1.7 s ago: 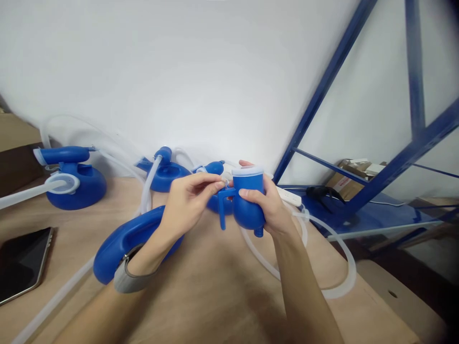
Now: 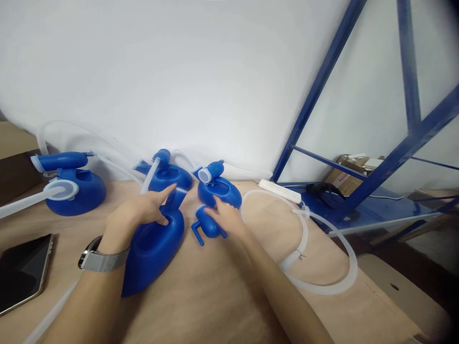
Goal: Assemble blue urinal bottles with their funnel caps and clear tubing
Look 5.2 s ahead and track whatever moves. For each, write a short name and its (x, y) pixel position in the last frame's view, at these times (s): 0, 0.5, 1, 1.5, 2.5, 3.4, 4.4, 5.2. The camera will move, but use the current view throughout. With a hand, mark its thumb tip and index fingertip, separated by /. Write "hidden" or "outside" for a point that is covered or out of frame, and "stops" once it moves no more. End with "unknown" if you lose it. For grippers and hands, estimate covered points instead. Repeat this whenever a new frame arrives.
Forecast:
blue funnel cup with white lid: (209, 223) (225, 219) stops
blue urinal bottle: (153, 247) (162, 251) (178, 249) (178, 247) (182, 246) (181, 249) (180, 247) (181, 245)
clear tubing with cap: (290, 272) (270, 264) (266, 274) (251, 314) (249, 313) (239, 313) stops
left hand: (167, 221)/(173, 183) (177, 232)/(199, 195) (197, 233)/(207, 213) (196, 238)/(196, 214) (200, 234)/(197, 212) (209, 218)/(208, 223) (206, 216)/(208, 217) (207, 217)/(207, 222)
right hand: (205, 207)/(209, 198) (295, 211)/(312, 205) (270, 186)/(280, 184) (218, 224)/(224, 191) (216, 211)/(216, 191) (209, 211)/(213, 208) (210, 210)/(212, 211) (214, 215)/(212, 211)

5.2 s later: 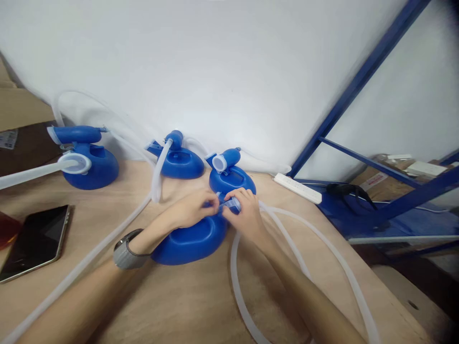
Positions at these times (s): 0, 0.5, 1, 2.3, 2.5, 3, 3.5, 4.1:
blue funnel cup with white lid: hidden hidden (235, 210) (227, 221) (225, 220) (218, 169) (214, 166) (237, 179)
blue urinal bottle: (190, 238) (187, 236) (176, 229) (164, 217) stops
clear tubing with cap: (245, 315) (244, 316) outside (276, 323) (280, 313) (254, 308) (249, 299) (249, 298)
left hand: (218, 209)/(217, 214) (218, 205)/(216, 210) (211, 199)/(204, 199) (223, 224)/(234, 214) (214, 226)/(227, 204) (222, 188)/(216, 152) (201, 168)/(219, 149) (225, 198)/(241, 191)
right hand: (226, 207)/(224, 202) (222, 206)/(224, 200) (347, 314)/(329, 270) (309, 264)/(287, 245) (280, 207)/(265, 201) (275, 193)/(257, 182) (277, 188)/(261, 174) (283, 183)/(273, 180)

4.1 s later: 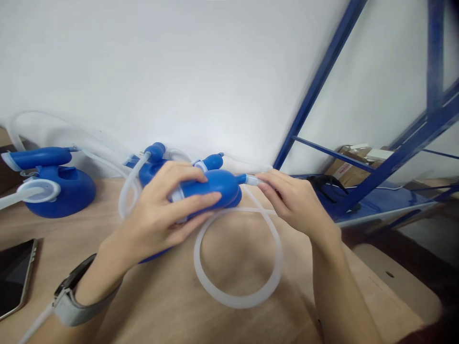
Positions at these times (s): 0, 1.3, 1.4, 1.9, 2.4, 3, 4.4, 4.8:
blue funnel cup with white lid: (209, 189) (210, 204) (209, 206) (204, 205) (222, 220) (225, 221) (186, 180) (187, 183)
clear tubing with cap: (240, 302) (239, 314) (241, 310) (242, 313) (247, 318) (270, 320) (276, 330) (274, 329)
left hand: (206, 206)/(219, 198) (213, 213)/(213, 219) (212, 213)/(208, 221) (210, 213)/(202, 218) (232, 247)/(213, 248) (233, 227)/(224, 214) (183, 170)/(171, 167) (189, 173)/(179, 168)
right hand: (260, 184)/(252, 182) (273, 191)/(254, 181) (275, 193)/(255, 181) (277, 193)/(259, 183) (289, 203)/(270, 192) (275, 203)/(257, 191) (261, 154)/(245, 168) (252, 157)/(246, 161)

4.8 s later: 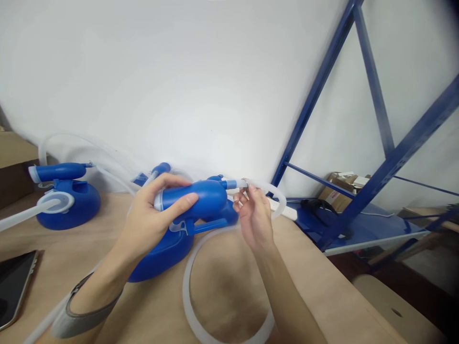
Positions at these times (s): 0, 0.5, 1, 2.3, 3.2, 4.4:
blue funnel cup with white lid: (196, 201) (199, 201) hidden (203, 203) (172, 209) (289, 198)
blue urinal bottle: (165, 252) (165, 252) (165, 252) (165, 252) (168, 239) (287, 225)
clear tubing with cap: (262, 333) (263, 330) (262, 335) outside (193, 340) (292, 336)
right hand: (245, 182)/(241, 185) (241, 188)/(232, 188) (234, 191)/(230, 186) (233, 194)/(232, 184) (191, 232)/(200, 215) (298, 213)/(308, 208)

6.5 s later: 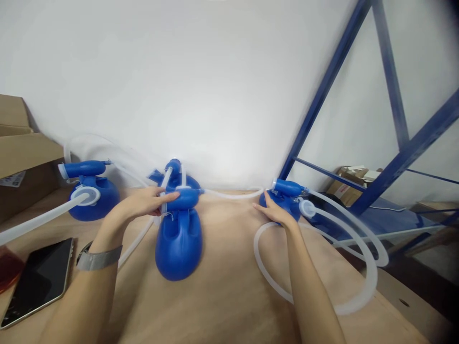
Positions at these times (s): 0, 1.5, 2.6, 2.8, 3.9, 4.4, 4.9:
blue urinal bottle: hidden (217, 249) (224, 248) (226, 250) (222, 268) (228, 279) (233, 279)
blue funnel cup: hidden (209, 205) (215, 205) (216, 208) (199, 225) (197, 261) (200, 258)
clear tubing with cap: (233, 196) (320, 216) (319, 206) (321, 206) (308, 213) (299, 220) (299, 215)
right hand: (249, 204)/(261, 188) (203, 214)/(210, 196) (209, 217)/(213, 197) (212, 221)/(212, 198) (199, 242)/(193, 216) (199, 280)/(190, 242) (202, 287)/(194, 237)

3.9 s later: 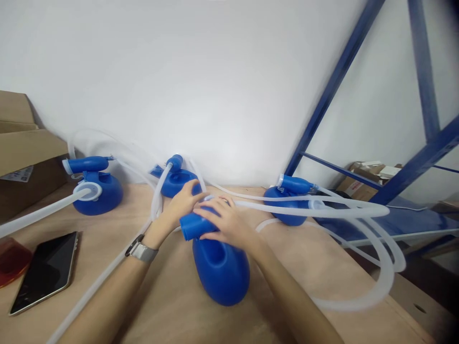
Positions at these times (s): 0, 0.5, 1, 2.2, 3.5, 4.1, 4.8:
blue urinal bottle: (222, 268) (227, 280) (232, 279) (244, 263) (239, 270) (236, 207) (241, 235)
blue funnel cup: (199, 223) (195, 259) (198, 257) (217, 250) (205, 275) (227, 220) (227, 193)
clear tubing with cap: (316, 212) (305, 220) (305, 214) (302, 184) (309, 188) (324, 186) (329, 189)
left hand: (200, 202)/(208, 195) (209, 212)/(217, 200) (214, 213)/(214, 211) (193, 189)/(191, 191) (218, 199)/(209, 202) (211, 201)/(206, 207) (218, 219)/(204, 223)
right hand: (198, 239)/(192, 213) (196, 280)/(188, 240) (200, 286)/(191, 235) (219, 276)/(207, 231) (206, 297)/(199, 251) (222, 232)/(227, 211) (225, 204)/(228, 186)

